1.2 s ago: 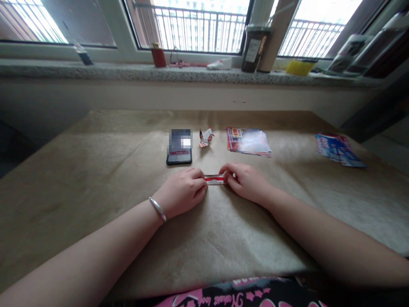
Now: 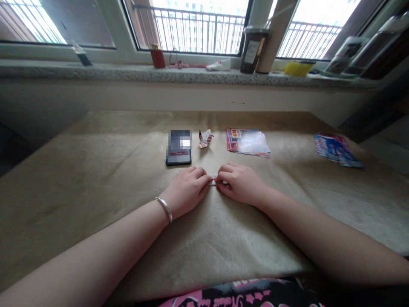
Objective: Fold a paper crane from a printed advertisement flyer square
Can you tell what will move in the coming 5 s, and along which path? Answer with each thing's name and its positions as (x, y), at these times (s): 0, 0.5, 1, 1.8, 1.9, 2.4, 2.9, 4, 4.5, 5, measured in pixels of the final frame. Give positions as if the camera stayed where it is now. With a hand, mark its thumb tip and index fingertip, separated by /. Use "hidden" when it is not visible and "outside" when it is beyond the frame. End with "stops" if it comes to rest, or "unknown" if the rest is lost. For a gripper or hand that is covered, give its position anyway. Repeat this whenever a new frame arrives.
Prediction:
left hand: (210, 185)/(212, 182) (211, 183)/(210, 183) (208, 181)/(210, 180) (208, 180)/(212, 176) (208, 180)/(212, 176) (204, 180)/(209, 178) (210, 183)/(208, 184) (207, 184)/(202, 186) (201, 183)/(207, 184) (202, 183)/(210, 188)
right hand: (219, 184)/(219, 184) (221, 185)/(219, 185) (216, 178)/(215, 179) (215, 176)/(215, 175) (215, 176)/(215, 175) (217, 178)/(216, 177) (215, 182)/(217, 183) (225, 181)/(227, 182) (228, 180)/(229, 182) (224, 182)/(219, 181)

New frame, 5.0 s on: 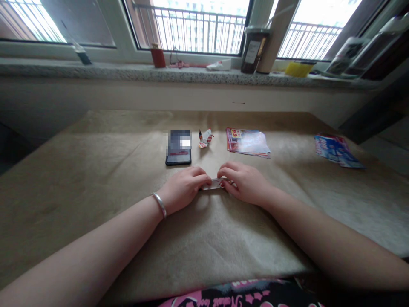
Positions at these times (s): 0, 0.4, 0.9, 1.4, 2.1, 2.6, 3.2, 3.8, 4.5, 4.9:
left hand: (202, 183)/(210, 188) (201, 186)/(208, 189) (208, 187)/(209, 188) (206, 184)/(209, 184) (206, 186)/(206, 185) (206, 185)/(205, 187) (206, 184)/(206, 186) (210, 189)/(209, 189) (213, 195)/(213, 188) (210, 193)/(207, 188)
right hand: (224, 182)/(219, 181) (219, 195)/(214, 189) (217, 187)/(215, 187) (217, 182)/(217, 183) (215, 184)/(217, 184) (215, 186)/(216, 186) (217, 189)/(218, 190) (218, 183)/(215, 184) (216, 189)/(216, 188) (216, 188)/(214, 183)

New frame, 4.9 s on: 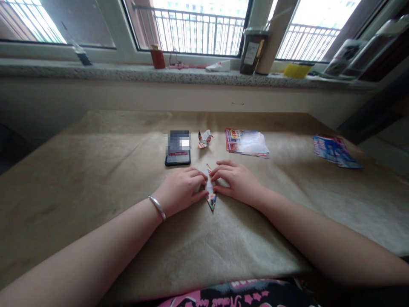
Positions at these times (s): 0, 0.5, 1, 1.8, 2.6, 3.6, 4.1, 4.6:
left hand: (208, 193)/(205, 188) (205, 188)/(205, 188) (205, 189)/(206, 188) (207, 195)/(207, 189) (206, 188)/(202, 186) (206, 185)/(204, 185) (205, 181)/(205, 183) (204, 181)/(204, 182)

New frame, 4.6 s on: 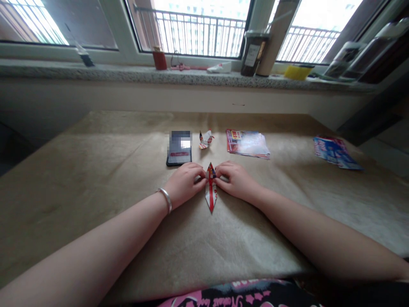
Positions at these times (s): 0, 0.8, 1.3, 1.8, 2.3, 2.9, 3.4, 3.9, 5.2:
left hand: (206, 181)/(206, 182) (208, 180)/(205, 181) (205, 184)/(209, 180) (206, 185)/(213, 181) (205, 185)/(214, 181) (204, 187)/(215, 182) (209, 186)/(212, 186) (207, 182)/(207, 178) (205, 184)/(211, 179)
right hand: (215, 180)/(216, 182) (215, 177)/(215, 178) (217, 176)/(220, 178) (218, 175)/(222, 176) (218, 176)/(221, 176) (218, 177)/(220, 181) (216, 181)/(213, 181) (214, 182)/(211, 180) (215, 184)/(214, 182)

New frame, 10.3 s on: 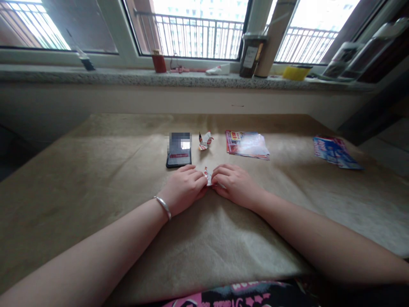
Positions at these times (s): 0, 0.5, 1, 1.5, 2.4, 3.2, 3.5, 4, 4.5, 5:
left hand: (207, 186)/(203, 186) (209, 184)/(205, 185) (206, 185)/(206, 185) (204, 183)/(203, 184) (203, 188)/(213, 188) stops
right hand: (213, 186)/(213, 186) (214, 185)/(213, 185) (215, 183)/(213, 185) (215, 182)/(215, 182) (217, 179)/(219, 179) (216, 178)/(216, 178) (217, 180)/(216, 181) (216, 179)/(216, 179) (216, 180)/(215, 182) (217, 180)/(215, 179)

